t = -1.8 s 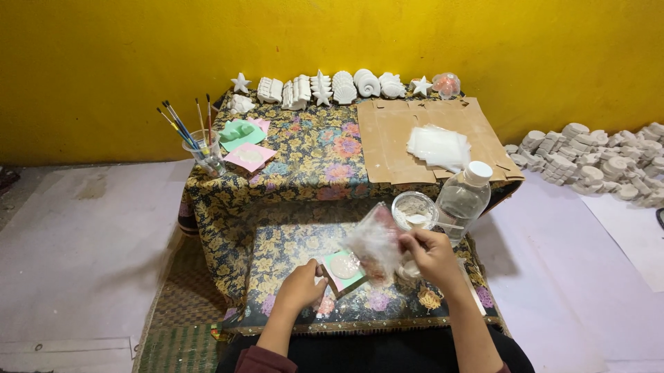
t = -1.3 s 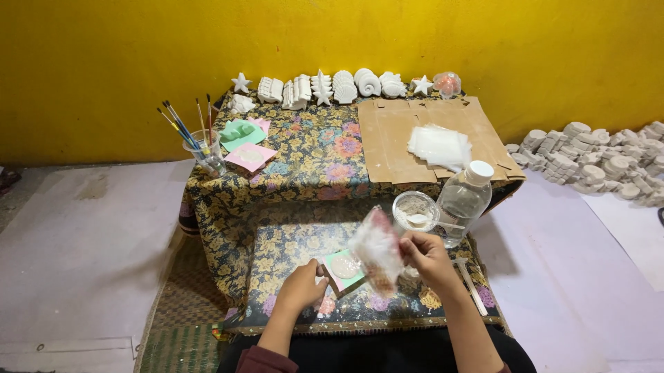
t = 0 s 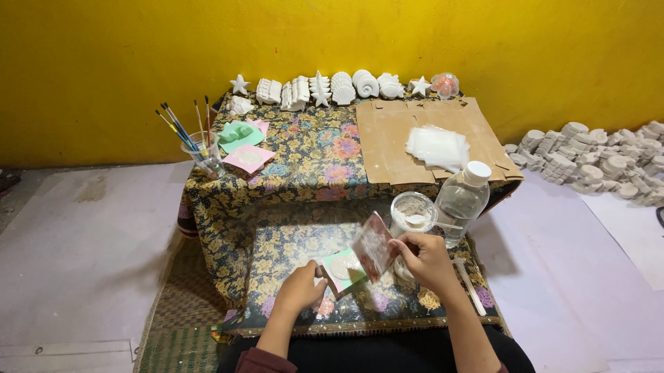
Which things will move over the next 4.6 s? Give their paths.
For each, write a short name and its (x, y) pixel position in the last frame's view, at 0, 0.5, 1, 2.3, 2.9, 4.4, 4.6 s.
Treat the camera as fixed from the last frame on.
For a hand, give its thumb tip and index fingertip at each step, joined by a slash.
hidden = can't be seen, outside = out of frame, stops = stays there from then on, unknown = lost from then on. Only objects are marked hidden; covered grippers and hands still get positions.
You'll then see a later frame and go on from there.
plaster-smeared reddish plastic sheet: (375, 247) (363, 249) (386, 254) (364, 247) (375, 242) (369, 256) (363, 247)

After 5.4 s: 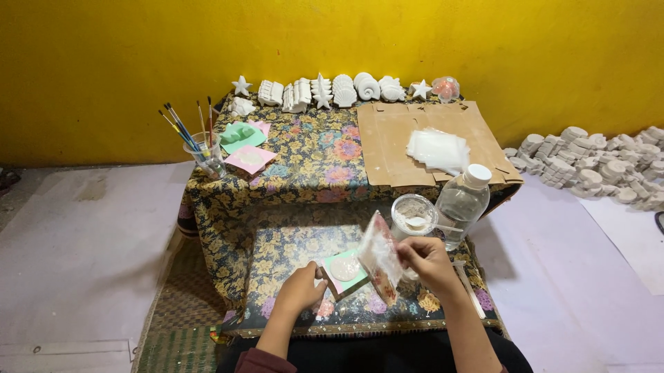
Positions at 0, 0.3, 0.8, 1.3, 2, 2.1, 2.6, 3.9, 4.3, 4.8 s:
plaster-smeared reddish plastic sheet: (381, 256) (387, 255) (367, 258) (366, 260) (366, 249) (374, 256) (372, 243) (360, 247) (353, 247) (389, 242)
left hand: (323, 284)/(317, 279) (322, 284)/(317, 279) (323, 284)/(317, 279) (323, 284)/(317, 279) (322, 284)/(317, 279) (323, 284)/(317, 280) (325, 283)/(317, 281) (322, 248)/(329, 258) (326, 250)/(334, 257) (317, 260)/(311, 261)
right hand: (393, 251)/(390, 254) (395, 249)/(391, 255) (393, 251)/(390, 257) (401, 250)/(397, 258) (399, 246)/(393, 250) (397, 248)/(394, 255) (392, 247)/(389, 253) (388, 246)/(384, 253) (381, 249)/(380, 254) (402, 241)/(401, 249)

